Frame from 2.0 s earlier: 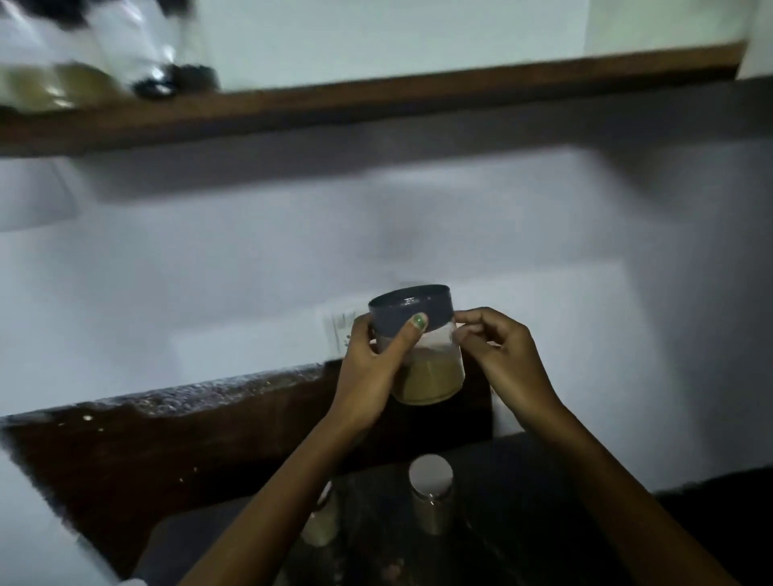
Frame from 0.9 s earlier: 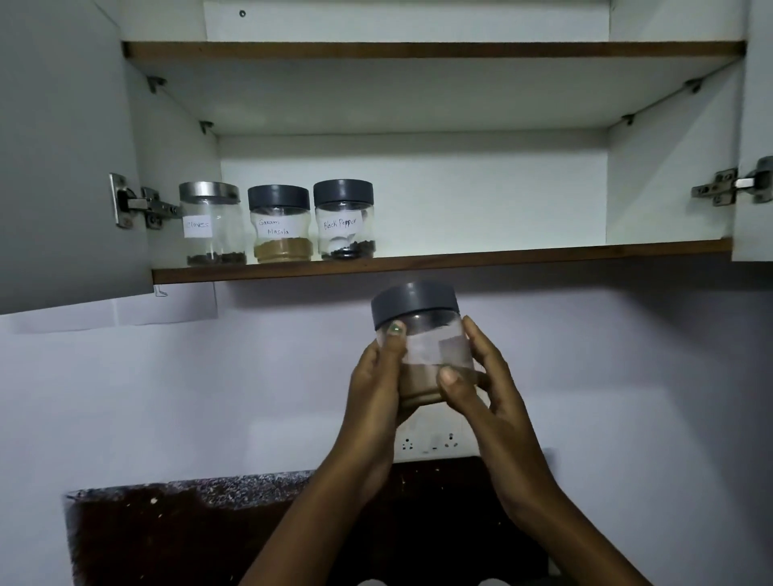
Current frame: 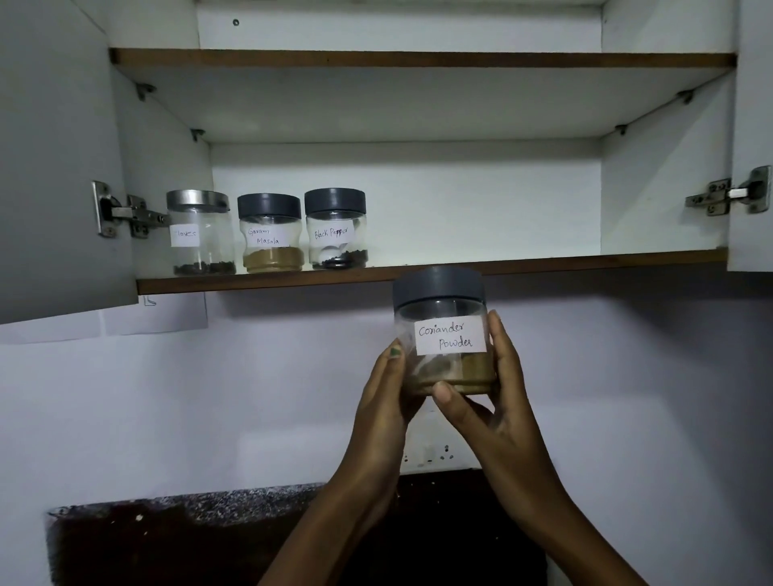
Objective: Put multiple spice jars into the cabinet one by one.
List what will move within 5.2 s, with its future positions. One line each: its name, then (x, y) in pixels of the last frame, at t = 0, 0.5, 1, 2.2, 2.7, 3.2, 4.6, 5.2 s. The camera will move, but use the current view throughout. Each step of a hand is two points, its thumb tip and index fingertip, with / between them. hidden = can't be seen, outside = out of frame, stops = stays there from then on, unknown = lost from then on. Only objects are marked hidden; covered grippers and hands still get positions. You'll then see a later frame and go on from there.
coriander powder jar with gray lid: (443, 331) (442, 329) (432, 226) (410, 228) stops
cinnamon jar with steel lid: outside outside outside outside outside outside (457, 418) (441, 388)
left hand: (404, 348)/(432, 335) (404, 357)/(415, 323) (440, 266)/(399, 223) (419, 262)/(383, 232) (448, 424)/(443, 388) outside (468, 435)/(457, 418) (453, 403)/(446, 389)
right hand: (443, 393)/(490, 308) (434, 391)/(487, 308) (409, 272)/(471, 207) (414, 271)/(449, 225) (468, 429)/(463, 400) outside (468, 447)/(484, 418) (414, 426)/(469, 384)

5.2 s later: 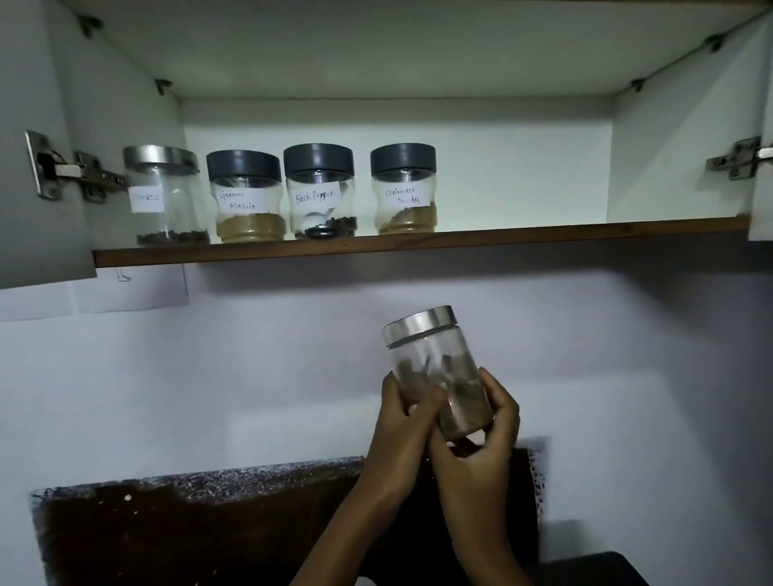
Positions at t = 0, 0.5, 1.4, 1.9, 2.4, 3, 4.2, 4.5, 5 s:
cinnamon jar with steel lid: (438, 372) (441, 347) (475, 342) (509, 158) (476, 181) (476, 190) outside outside outside
left hand: (451, 388)/(443, 371) (427, 358)/(440, 337) (438, 349)/(443, 309) (500, 202)/(474, 156) (479, 225)/(461, 211) (462, 302)/(462, 275) outside outside (254, 527)/(250, 503)
right hand: (408, 413)/(469, 366) (400, 421)/(471, 351) (461, 399)/(530, 330) (501, 193)/(549, 136) (477, 205)/(501, 173) (485, 295)/(492, 270) outside outside (255, 546)/(288, 502)

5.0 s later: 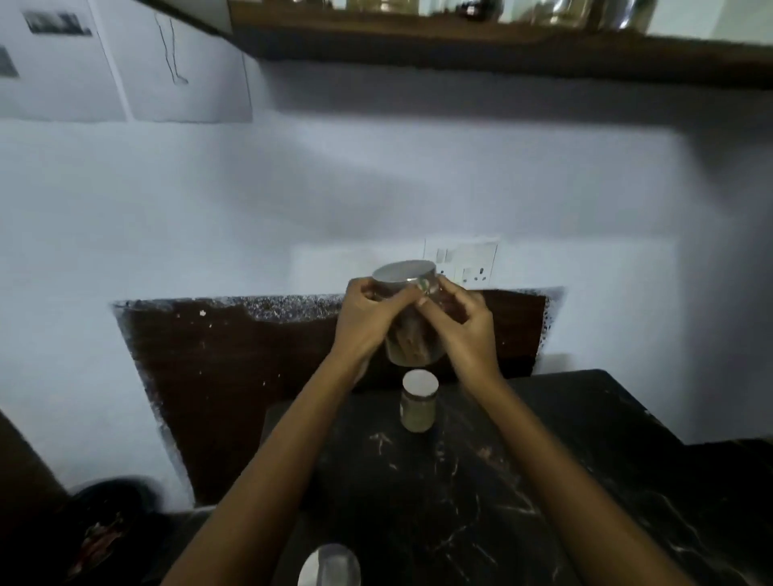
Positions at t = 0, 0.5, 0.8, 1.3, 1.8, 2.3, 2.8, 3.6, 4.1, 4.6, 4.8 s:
cinnamon jar with steel lid: (409, 313) (436, 199) (455, 195) (479, 172) (504, 170) (623, 133) outside outside stops
left hand: (418, 283)/(391, 279) (425, 137)/(448, 161) (468, 183)/(460, 187) (471, 163)/(480, 172) (462, 156)/(495, 152) (553, 154)/(577, 136) outside (750, 22)/outside (714, 74)/(716, 26) (505, 306)/(498, 283) (438, 385)/(431, 361)
right hand: (421, 296)/(434, 273) (464, 220)/(433, 215) (443, 223)/(501, 187) (434, 236)/(526, 186) (458, 246)/(549, 161) (548, 222)/(660, 140) (726, 40)/outside (670, 43)/outside (668, 75)/(725, 25) (491, 313)/(489, 274) (432, 396)/(428, 355)

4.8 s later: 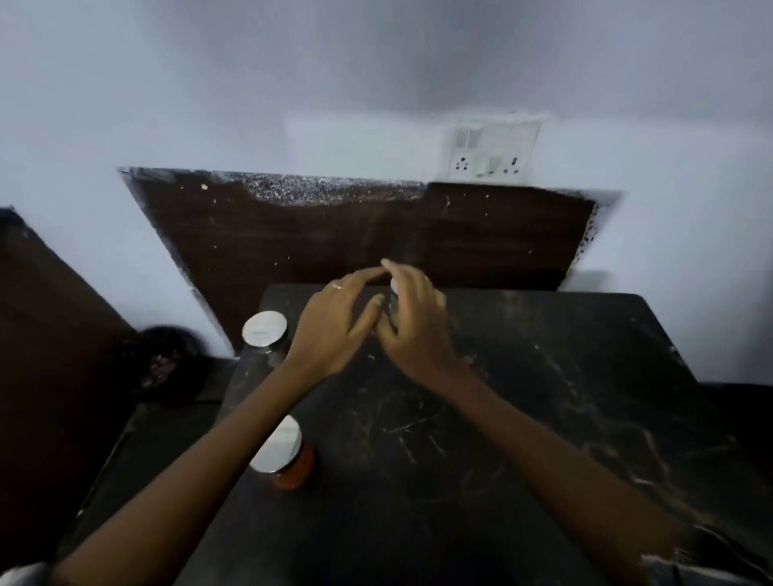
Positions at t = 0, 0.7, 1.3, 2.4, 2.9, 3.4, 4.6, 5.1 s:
red chilli powder jar with steel lid: (283, 453) (261, 452) (294, 433) outside outside outside outside outside
left hand: (380, 296)/(385, 268) (256, 452)/(269, 418) (312, 451)/(309, 393) outside outside outside outside outside
right hand: (381, 306)/(385, 260) (264, 451)/(287, 424) (309, 403)/(317, 404) outside outside outside outside outside

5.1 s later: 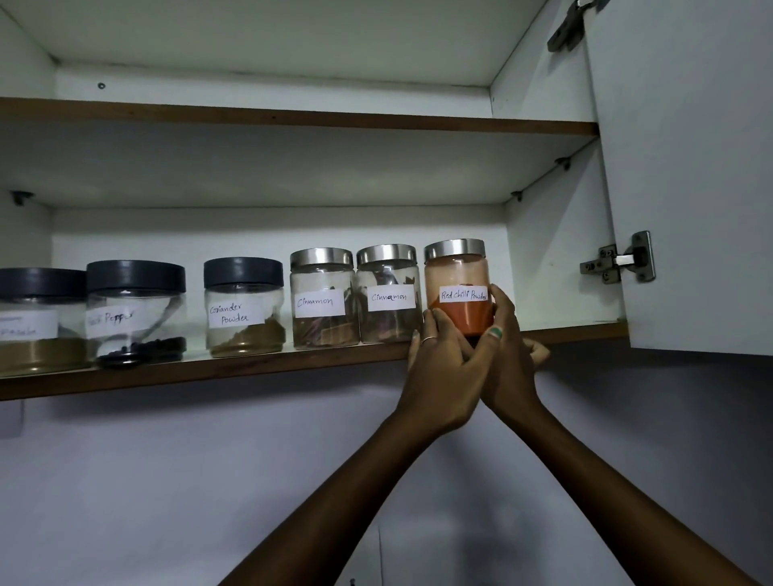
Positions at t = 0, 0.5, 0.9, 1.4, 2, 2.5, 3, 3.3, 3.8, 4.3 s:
black pepper jar with steel lid: outside outside outside outside outside outside outside outside (144, 516) (250, 444)
left hand: (495, 322)/(445, 298) (509, 338)/(448, 299) (495, 407)/(466, 345) outside outside outside outside outside (37, 511)/(151, 475) (178, 458)/(250, 434)
right hand: (446, 327)/(489, 284) (469, 342)/(505, 332) (435, 398)/(476, 358) outside outside outside outside outside outside/(128, 573) (147, 546)/(261, 477)

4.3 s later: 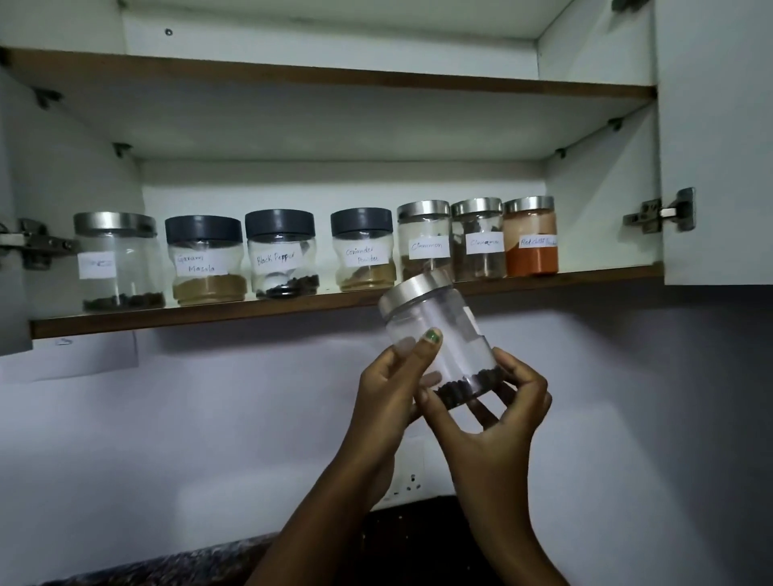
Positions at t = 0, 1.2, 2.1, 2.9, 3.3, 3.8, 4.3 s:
black pepper jar with steel lid: (442, 340) (562, 313) (611, 223) (581, 236) stops
left hand: (435, 337)/(440, 333) (547, 327)/(537, 291) (647, 273)/(590, 231) (624, 294)/(588, 252) (512, 419)/(495, 385) outside outside
right hand: (412, 392)/(485, 350) (547, 374)/(600, 295) (587, 254)/(639, 216) (584, 273)/(628, 246) (528, 417)/(541, 384) outside outside

